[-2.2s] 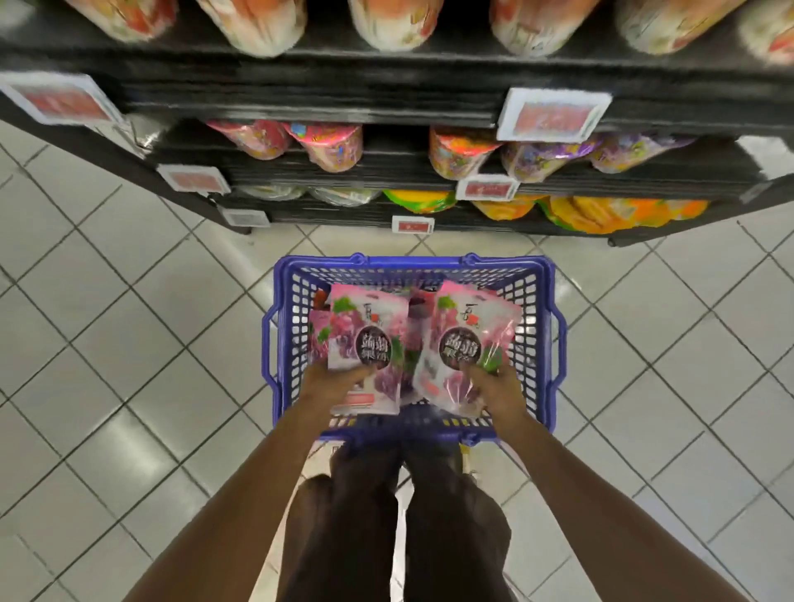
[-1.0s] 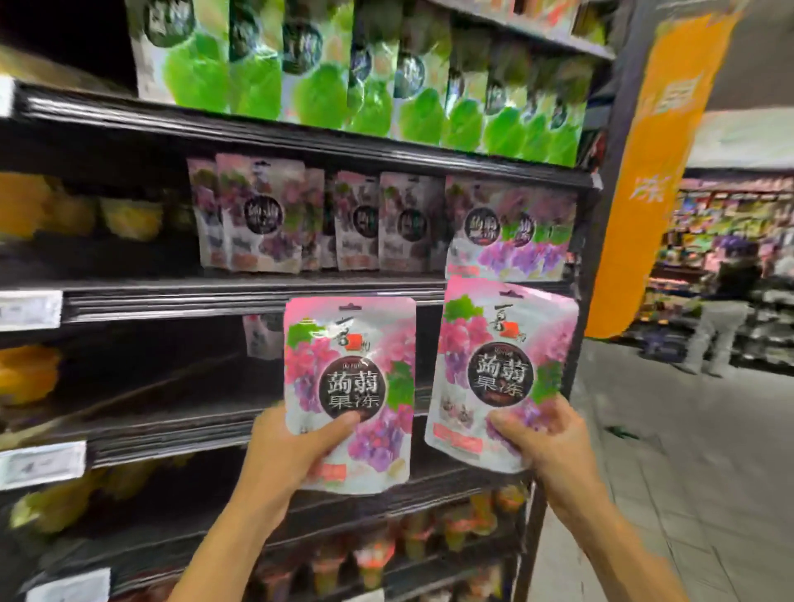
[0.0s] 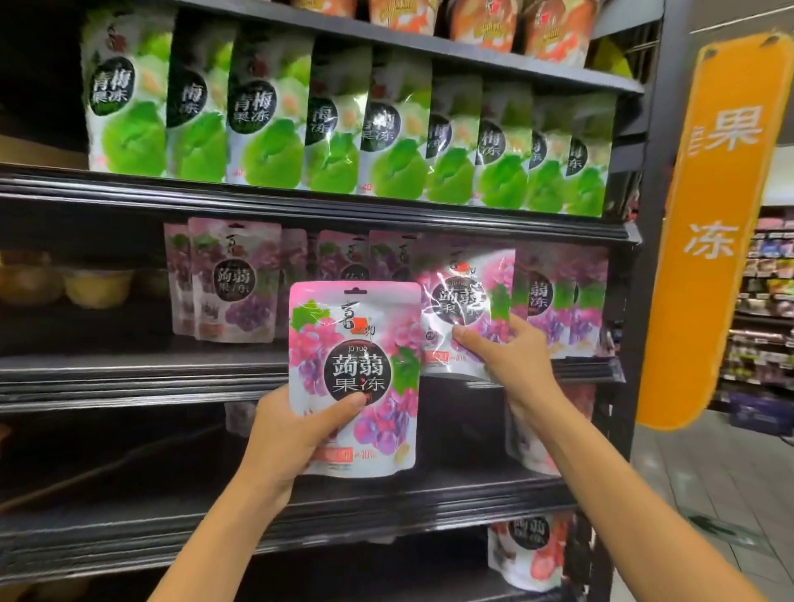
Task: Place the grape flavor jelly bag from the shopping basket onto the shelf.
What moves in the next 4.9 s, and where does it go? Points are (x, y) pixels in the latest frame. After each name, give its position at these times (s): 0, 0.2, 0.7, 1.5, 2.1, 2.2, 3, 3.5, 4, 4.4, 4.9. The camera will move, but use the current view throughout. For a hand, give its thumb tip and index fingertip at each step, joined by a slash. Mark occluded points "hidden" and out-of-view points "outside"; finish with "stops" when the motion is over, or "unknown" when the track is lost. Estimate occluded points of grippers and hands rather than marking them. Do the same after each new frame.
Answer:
pink grape jelly bag: (464, 310) (453, 299) (438, 296) (437, 295) (456, 292) stops
pink grape jelly bag: (355, 376) (365, 379) (362, 386) (373, 390) (386, 332) (390, 317) (384, 296) (382, 295) (380, 295) (357, 282) (357, 282)
left hand: (363, 405)/(353, 386) (369, 405)/(356, 385) (365, 413)/(350, 392) (375, 417)/(358, 395) (379, 341)/(356, 331) (360, 327)/(323, 309) (387, 388)/(383, 340) (385, 390)/(381, 341) (382, 389)/(381, 343) (335, 459)/(352, 444) outside
right hand: (453, 334)/(466, 324) (440, 322)/(456, 311) (428, 326)/(458, 309) (450, 335)/(476, 324) (412, 351)/(417, 331) (411, 336)/(425, 316) (419, 326)/(425, 314) (419, 329)/(426, 314) (420, 334)/(426, 322) (406, 408)/(397, 404) outside

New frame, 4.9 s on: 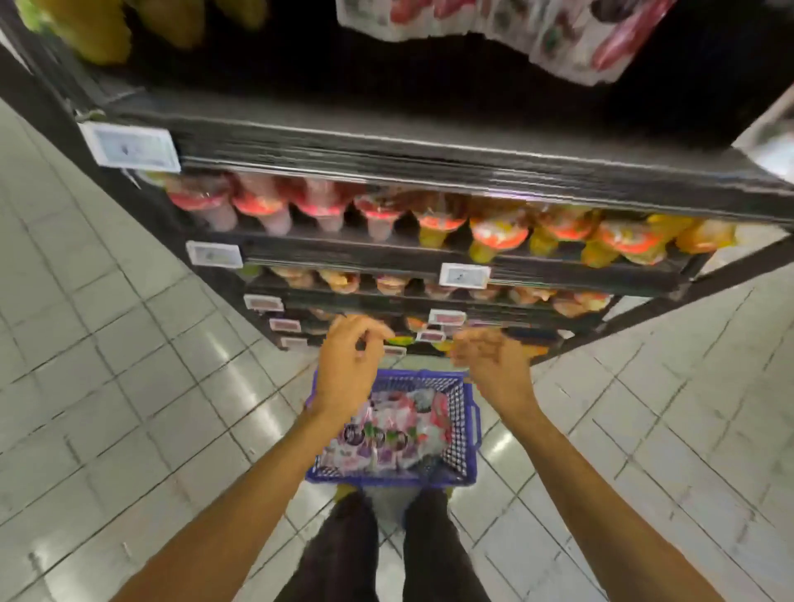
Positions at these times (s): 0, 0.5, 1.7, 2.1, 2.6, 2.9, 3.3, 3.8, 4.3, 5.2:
pink grape jelly bag: hidden (392, 425) (451, 347) (692, 110) hidden hidden hidden hidden hidden hidden
pink grape jelly bag: hidden (352, 424) (355, 339) (418, 120) hidden hidden hidden hidden hidden hidden
left hand: (375, 336)/(390, 339) (346, 437)/(347, 439) (354, 354)/(356, 360) (436, 255)/(423, 203) unknown
right hand: (464, 345)/(457, 348) (407, 439)/(403, 438) (445, 378)/(453, 383) (611, 201)/(648, 250) unknown

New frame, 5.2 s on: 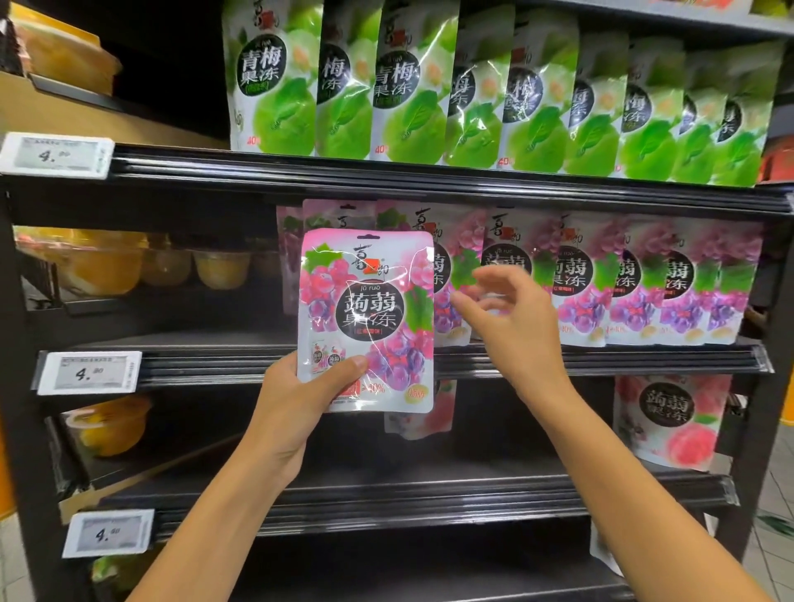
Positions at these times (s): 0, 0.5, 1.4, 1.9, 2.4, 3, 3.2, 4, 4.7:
pink grape jelly bag: (519, 251) (519, 251) (519, 251) (514, 271) (532, 271) (523, 279) stops
pink grape jelly bag: (367, 319) (375, 275) (362, 269) (374, 271) (398, 273) stops
left hand: (375, 365)/(353, 345) (365, 324)/(353, 282) (357, 359)/(371, 313) (378, 358)/(387, 314) (408, 356)/(412, 315) (423, 469)/(438, 459) outside outside outside
right hand: (447, 293)/(467, 280) (387, 292)/(395, 286) (402, 313)/(405, 288) (463, 294)/(481, 291) (495, 301)/(492, 314) (498, 415)/(478, 445) (472, 586)/outside outside outside

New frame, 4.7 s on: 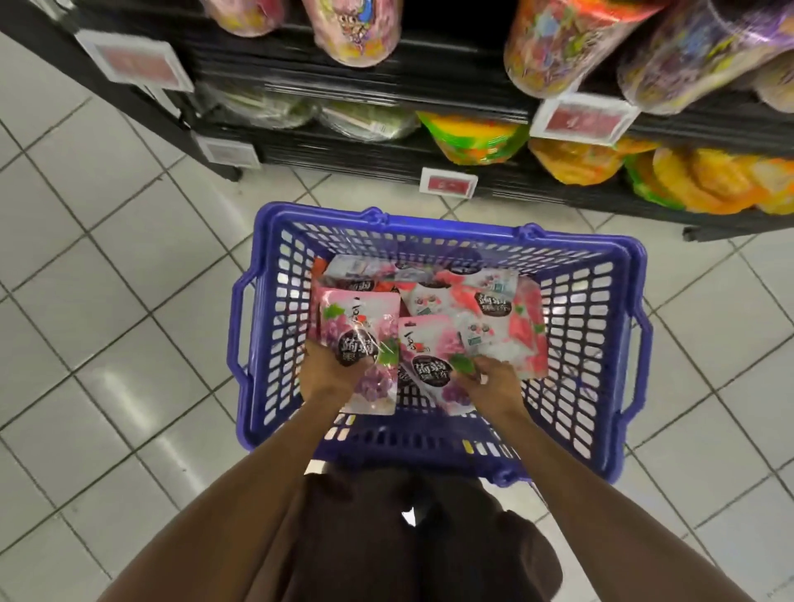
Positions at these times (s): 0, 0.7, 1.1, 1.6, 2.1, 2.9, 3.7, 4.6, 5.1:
pink grape jelly bag: (437, 364) outside hidden hidden hidden hidden hidden hidden hidden
pink grape jelly bag: (360, 349) (215, 214) hidden hidden hidden hidden hidden hidden hidden
left hand: (372, 357)/(313, 340) (266, 275)/(273, 250) unknown
right hand: (453, 375)/(460, 374) (741, 393)/(744, 393) unknown

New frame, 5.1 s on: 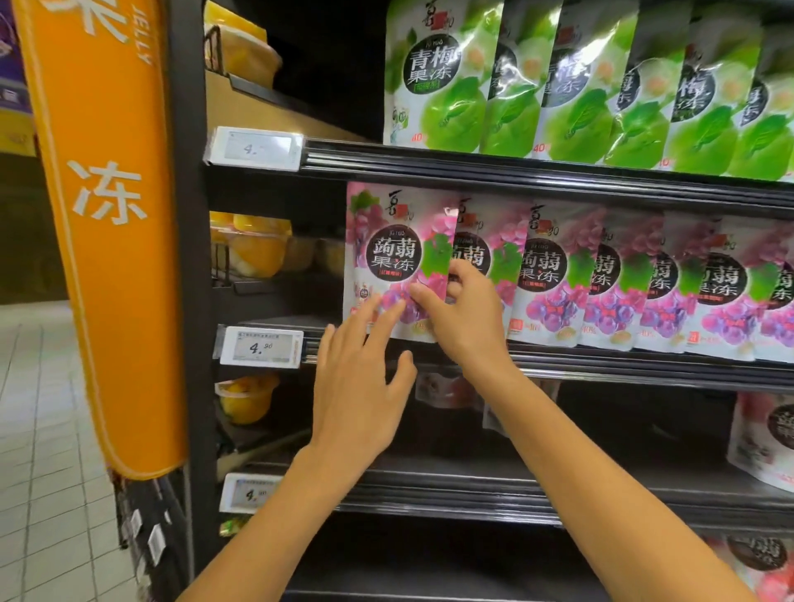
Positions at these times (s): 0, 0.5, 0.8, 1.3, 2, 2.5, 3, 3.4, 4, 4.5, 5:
left hand: (410, 347)/(401, 291) (407, 353)/(396, 294) (405, 353)/(396, 297) (417, 367)/(418, 326) outside outside outside outside outside outside outside
right hand: (411, 280)/(422, 273) (431, 310)/(436, 302) (427, 312)/(438, 296) (459, 341)/(465, 337) outside outside outside outside outside outside outside

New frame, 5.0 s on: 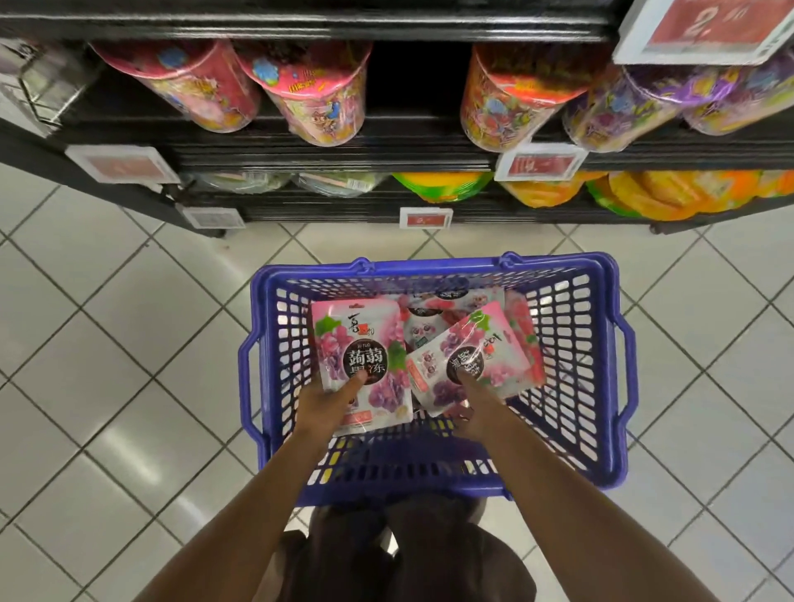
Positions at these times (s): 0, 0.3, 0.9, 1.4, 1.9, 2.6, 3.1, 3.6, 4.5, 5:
right hand: (450, 370)/(452, 390) (470, 365)/(467, 385) unknown

